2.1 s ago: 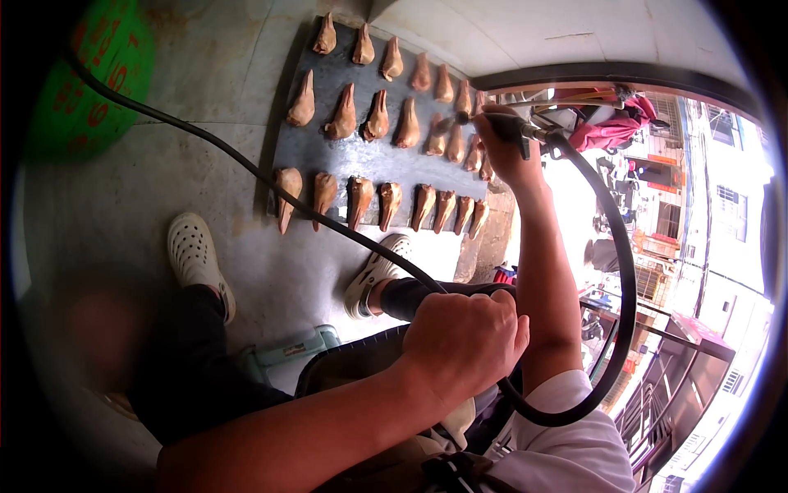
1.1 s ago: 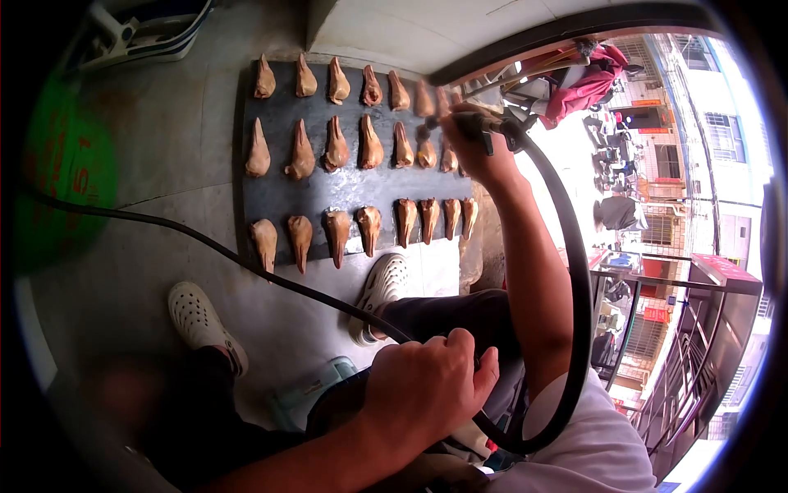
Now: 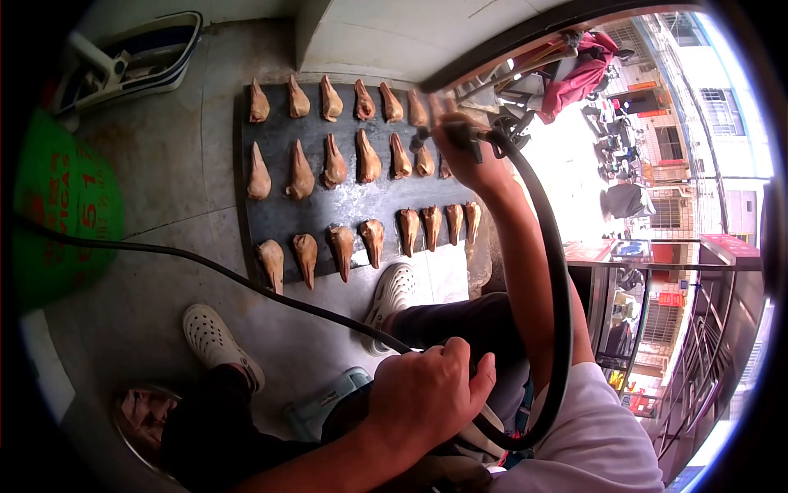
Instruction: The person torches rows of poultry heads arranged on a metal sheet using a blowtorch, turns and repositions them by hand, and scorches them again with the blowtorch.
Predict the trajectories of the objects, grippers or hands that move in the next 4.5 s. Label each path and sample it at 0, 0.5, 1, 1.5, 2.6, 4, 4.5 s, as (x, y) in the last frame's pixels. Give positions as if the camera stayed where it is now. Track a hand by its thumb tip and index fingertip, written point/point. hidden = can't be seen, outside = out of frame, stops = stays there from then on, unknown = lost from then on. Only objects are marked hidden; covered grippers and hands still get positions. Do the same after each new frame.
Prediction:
blowtorch with black handle: (459, 133) (460, 133) (478, 134) (489, 139) (488, 138) (489, 144) (502, 148)
right hand: (437, 134)/(441, 124) (435, 135)/(440, 125) (453, 133)/(459, 126) (466, 136)/(473, 128) (466, 132)/(475, 124) (470, 141)/(476, 137) (484, 145)/(490, 139)

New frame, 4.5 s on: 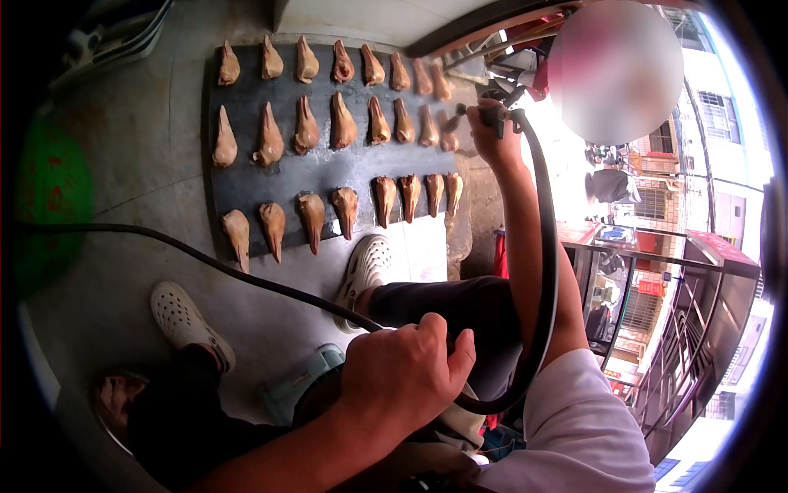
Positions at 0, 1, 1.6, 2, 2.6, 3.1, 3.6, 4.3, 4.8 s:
blowtorch with black handle: (490, 115) (490, 110) (490, 115) (491, 114) (489, 117) (489, 120) (499, 129) outside outside
black gas hose: (377, 328) (376, 329) (375, 329) (375, 330) (376, 332) (377, 332) (389, 340) (316, 272) (66, 190)
left hand: (465, 335)/(427, 356) (466, 336)/(428, 357) (466, 336)/(429, 356) (466, 337)/(429, 358) (465, 337)/(430, 358) (469, 336)/(434, 359) (478, 343)/(444, 360) (518, 240)/(441, 308) unknown
right hand: (470, 110)/(478, 105) (471, 104)/(482, 99) (470, 109)/(479, 101) (469, 109)/(480, 101) (467, 111)/(477, 104) (468, 114)/(476, 109) (486, 123)/(491, 118) outside (107, 21)/(125, 15)

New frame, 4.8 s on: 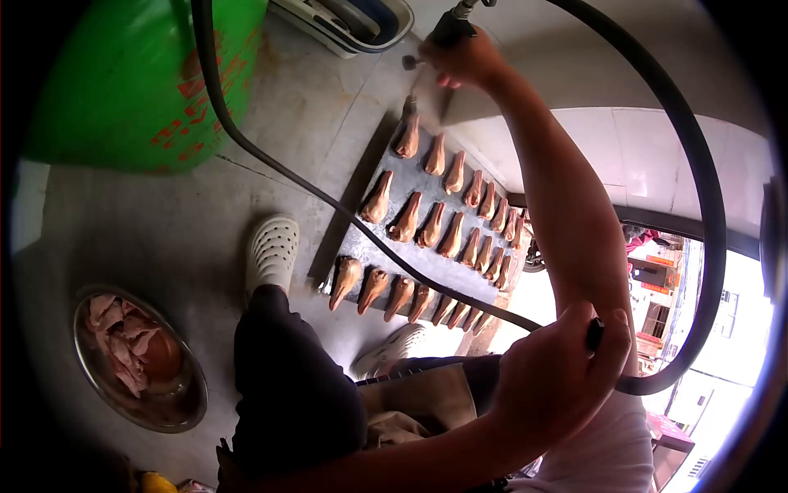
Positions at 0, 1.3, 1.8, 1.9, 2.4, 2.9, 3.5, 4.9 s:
blowtorch with black handle: (446, 37) (406, 38) (409, 43) (411, 44) (421, 54) (449, 67) (458, 84) (462, 93)
black gas hose: (536, 328) (535, 328) (536, 328) (537, 329) (539, 329) (546, 331) (547, 334) (548, 339)
left hand: (619, 318)/(585, 350) (626, 319)/(600, 348) (626, 321)/(601, 346) (624, 321)/(600, 347) (621, 322)/(599, 346) (622, 318)/(602, 344) (620, 322)/(599, 349) (622, 341)/(598, 351)
right hand: (418, 47)/(426, 56) (379, 53)/(388, 60) (384, 58)/(393, 65) (385, 61)/(394, 67) (393, 70)/(403, 76) (424, 82)/(437, 89) (435, 96)/(448, 105) (434, 100)/(443, 106)

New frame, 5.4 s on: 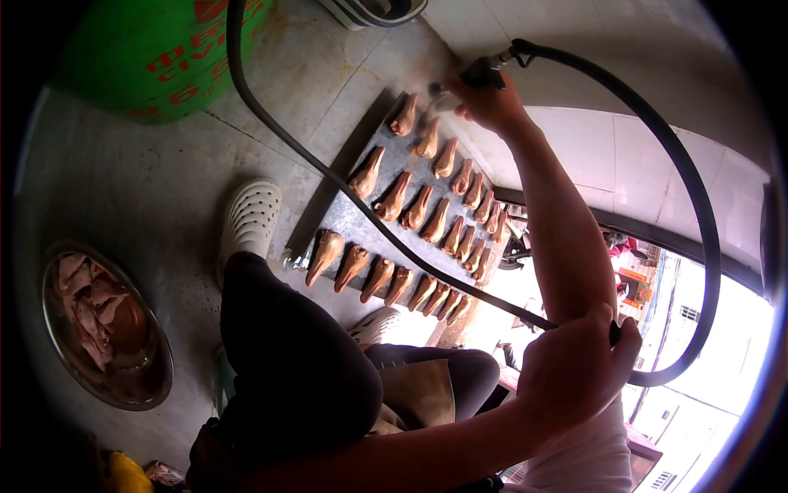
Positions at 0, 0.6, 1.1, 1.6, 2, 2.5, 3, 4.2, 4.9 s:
blowtorch with black handle: (474, 74) (492, 90) (496, 102) (497, 102) (497, 106) (496, 107) (498, 116) (511, 138) (514, 146)
left hand: (626, 326)/(598, 348) (624, 336)/(594, 349) (623, 336)/(591, 350) (623, 336)/(589, 349) (621, 334)/(591, 351) (619, 335)/(589, 356) (621, 344)/(590, 354) (614, 332)/(585, 354) (611, 332)/(581, 353)
right hand: (446, 80)/(450, 85) (466, 96)/(470, 102) (471, 106)/(475, 109) (473, 103)/(478, 104) (475, 107)/(479, 110) (474, 109)/(479, 112) (474, 121)/(479, 121) (495, 138)/(499, 140) (498, 147)/(501, 153)

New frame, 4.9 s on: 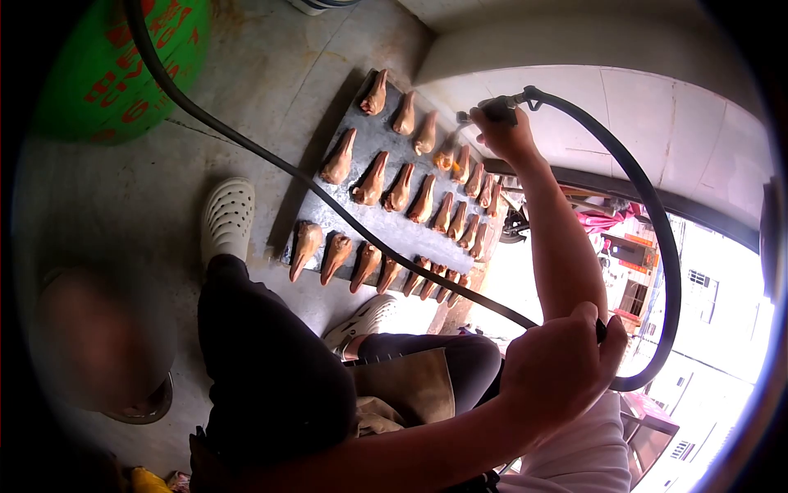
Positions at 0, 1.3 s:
blowtorch with black handle: (492, 110) (511, 135)
right hand: (474, 113)/(479, 119) (494, 135)/(496, 139)

